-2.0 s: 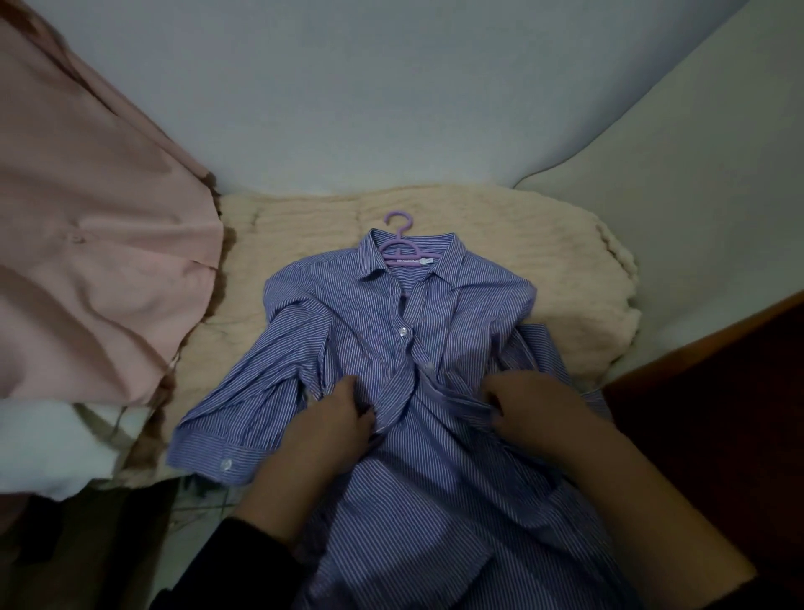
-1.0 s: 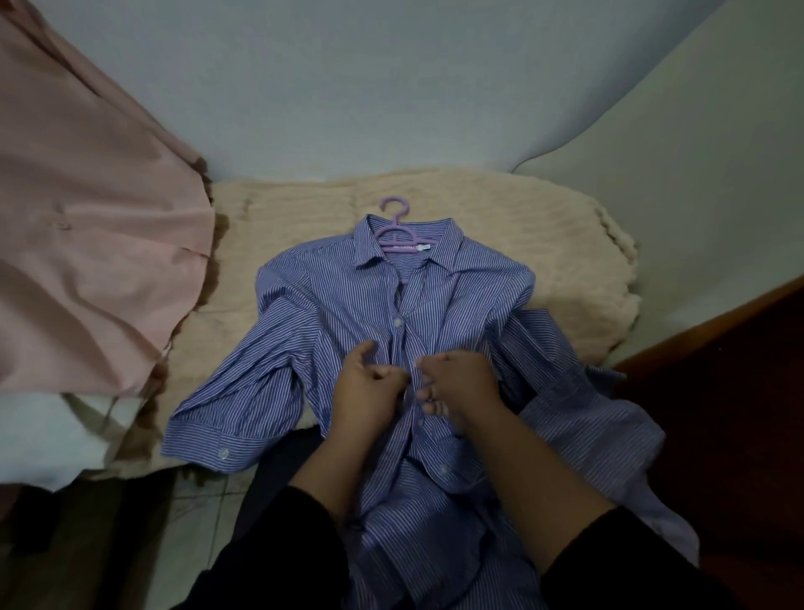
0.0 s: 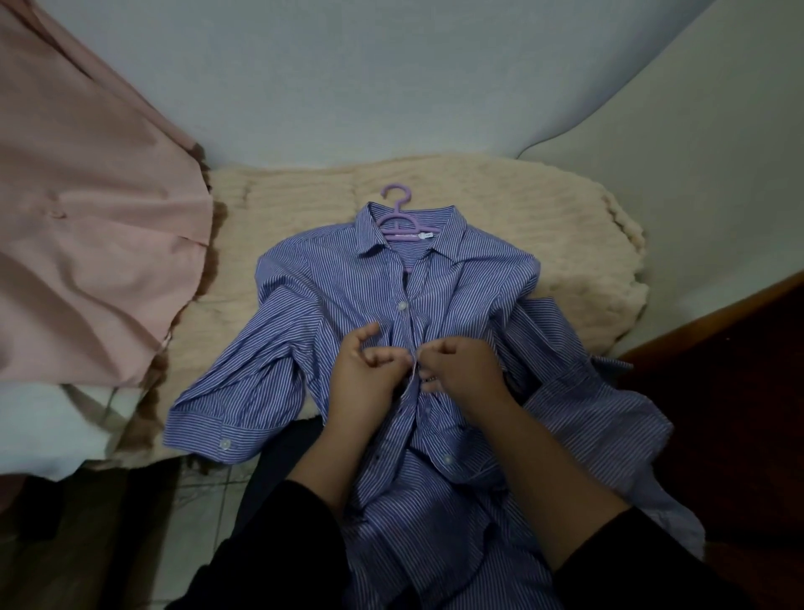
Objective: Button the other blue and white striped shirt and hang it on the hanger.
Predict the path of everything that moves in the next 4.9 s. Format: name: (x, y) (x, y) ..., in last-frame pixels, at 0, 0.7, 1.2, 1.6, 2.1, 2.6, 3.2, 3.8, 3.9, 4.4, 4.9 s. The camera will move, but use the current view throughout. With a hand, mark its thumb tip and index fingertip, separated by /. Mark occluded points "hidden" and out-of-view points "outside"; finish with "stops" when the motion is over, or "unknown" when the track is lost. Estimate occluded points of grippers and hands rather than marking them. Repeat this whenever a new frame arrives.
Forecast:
blue and white striped shirt: (412, 390) (411, 390) (409, 363) (403, 326) (409, 318) (420, 337) (421, 345) (424, 345) (425, 347) (425, 350) (430, 357)
left hand: (408, 356)/(384, 325) (406, 351)/(383, 333) (379, 302)/(343, 269) (370, 246)/(347, 221) (373, 247)/(340, 214) (410, 328)/(388, 300) (411, 335)/(392, 292) (424, 330)/(399, 302) (426, 336)/(403, 303) (420, 330)/(408, 316) (439, 386)/(416, 349)
right hand: (420, 352)/(415, 359) (419, 349)/(429, 338) (420, 311)/(435, 264) (426, 248)/(434, 224) (447, 250)/(459, 228) (429, 327)/(443, 303) (418, 325)/(443, 310) (425, 320)/(439, 314) (421, 320)/(438, 316) (430, 323)/(451, 318) (448, 367)/(454, 358)

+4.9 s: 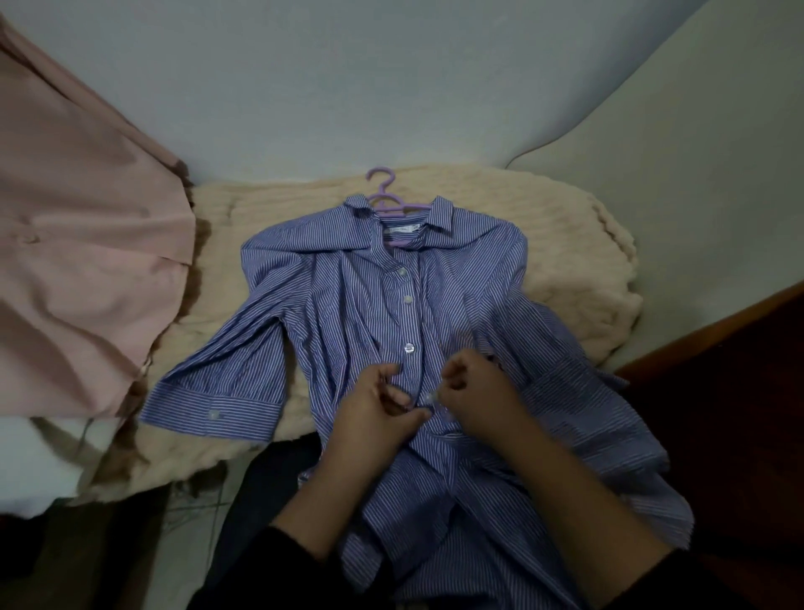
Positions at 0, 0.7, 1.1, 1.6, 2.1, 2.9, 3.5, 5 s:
blue and white striped shirt: (418, 377) (414, 383) (413, 387) (410, 385) (410, 383) (401, 367) (405, 335) (403, 337)
left hand: (428, 408)/(404, 370) (411, 406)/(386, 370) (412, 406)/(386, 366) (411, 407)/(389, 375) (416, 403)/(393, 375) (341, 329)/(322, 299) (368, 274)/(345, 236) (389, 307)/(369, 284)
right hand: (438, 386)/(443, 379) (416, 393)/(438, 376) (415, 391)/(443, 383) (420, 394)/(435, 387) (422, 388)/(446, 381) (443, 309)/(457, 293) (458, 277)/(470, 235) (410, 303)/(430, 295)

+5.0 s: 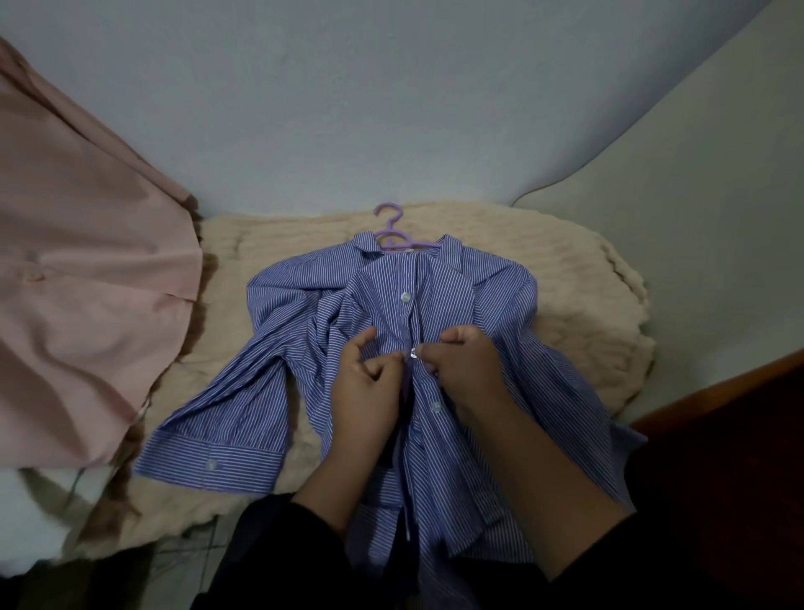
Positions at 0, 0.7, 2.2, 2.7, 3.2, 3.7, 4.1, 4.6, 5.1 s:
blue and white striped shirt: (412, 384) (416, 388) (415, 390) (418, 388) (413, 391) (411, 388) (406, 377) (407, 334) (405, 326)
left hand: (398, 352)/(377, 327) (416, 355)/(389, 331) (414, 421)/(400, 397) (422, 417)/(406, 397) (425, 420)/(415, 410) (408, 423)/(405, 410) (392, 329)/(389, 317) (392, 201)/(378, 196) (356, 219)/(361, 201)
right hand: (419, 348)/(440, 340) (421, 346)/(444, 343) (424, 408)/(430, 403) (436, 405)/(422, 394) (432, 406)/(436, 405) (430, 415)/(413, 399) (431, 327)/(420, 313) (428, 226)/(429, 221) (401, 232)/(414, 247)

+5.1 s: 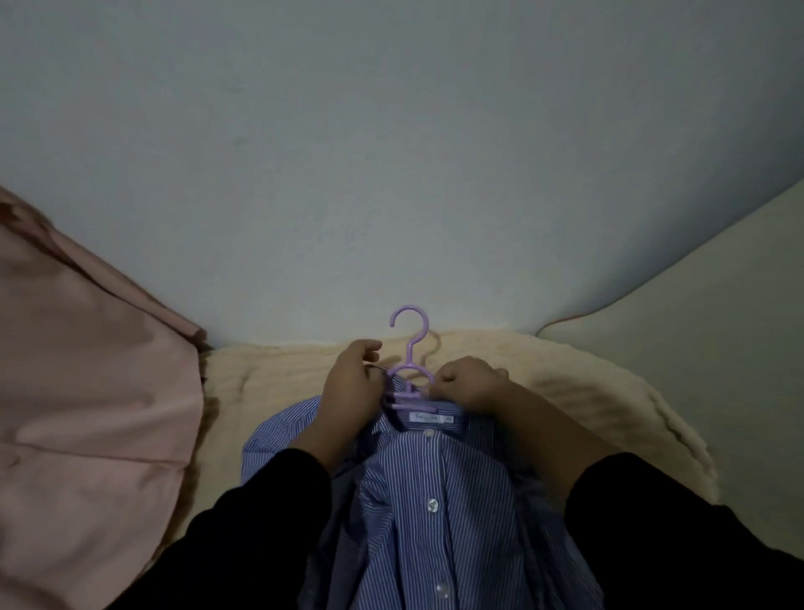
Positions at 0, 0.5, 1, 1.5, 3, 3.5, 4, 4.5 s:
blue and white striped shirt: (427, 503) outside hidden hidden hidden hidden hidden hidden
purple plastic hanger: (410, 374) (465, 69) hidden hidden hidden hidden hidden hidden
left hand: (372, 370)/(378, 346) (254, 124)/(297, 13) unknown
right hand: (421, 384)/(436, 398) (504, 60)/(512, 142) unknown

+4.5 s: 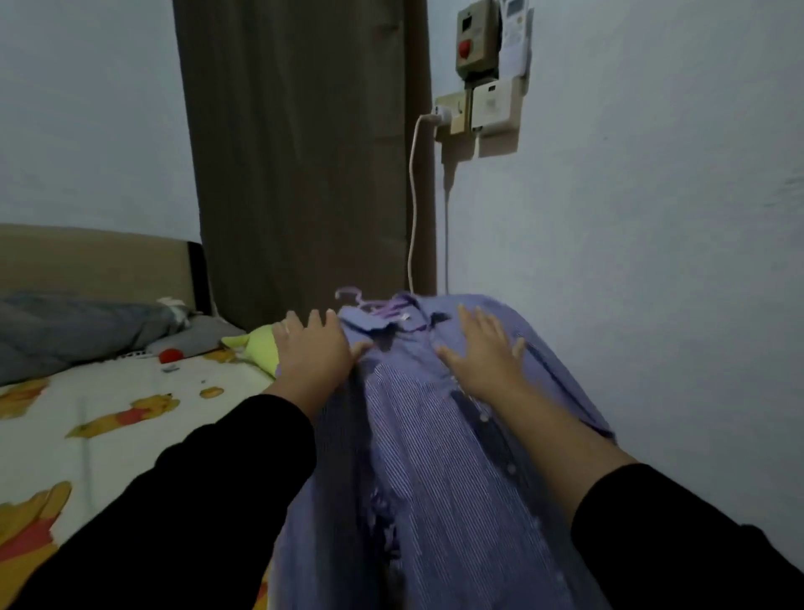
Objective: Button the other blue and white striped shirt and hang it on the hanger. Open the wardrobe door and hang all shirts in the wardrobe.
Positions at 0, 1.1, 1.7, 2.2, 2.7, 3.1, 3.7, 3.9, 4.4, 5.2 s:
blue and white striped shirt: (440, 447) (443, 464) (443, 464) hidden hidden hidden hidden hidden hidden hidden
left hand: (370, 338)/(327, 310) (779, 534)/(726, 432) unknown
right hand: (437, 340)/(462, 299) outside unknown

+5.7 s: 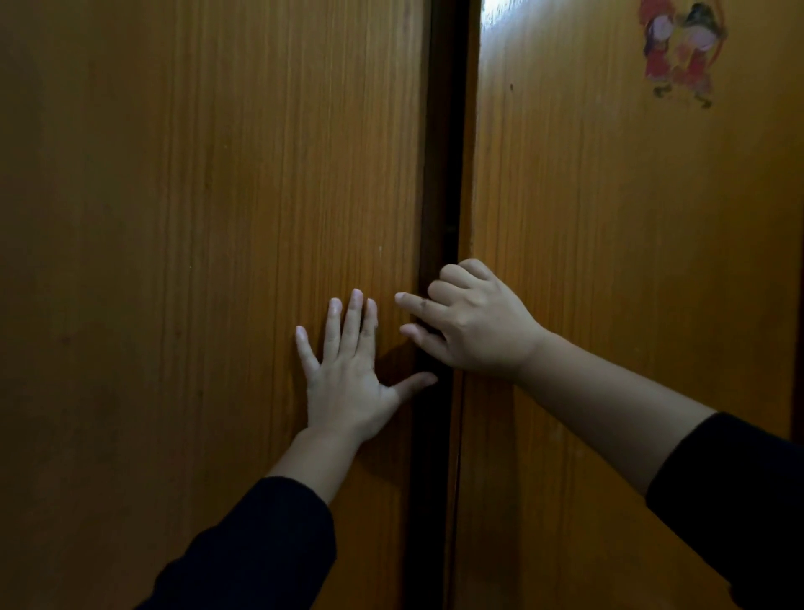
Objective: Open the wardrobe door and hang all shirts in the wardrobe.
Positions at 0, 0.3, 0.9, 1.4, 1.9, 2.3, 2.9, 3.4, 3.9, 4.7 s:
wooden wardrobe door with sticker: (634, 296) (677, 300) outside outside outside outside outside hidden hidden hidden
left hand: (431, 371)/(371, 296) (470, 395)/(427, 308) (746, 496)/(650, 352) unknown
right hand: (404, 321)/(400, 286) (429, 318)/(423, 283) (639, 338)/(612, 266) outside unknown

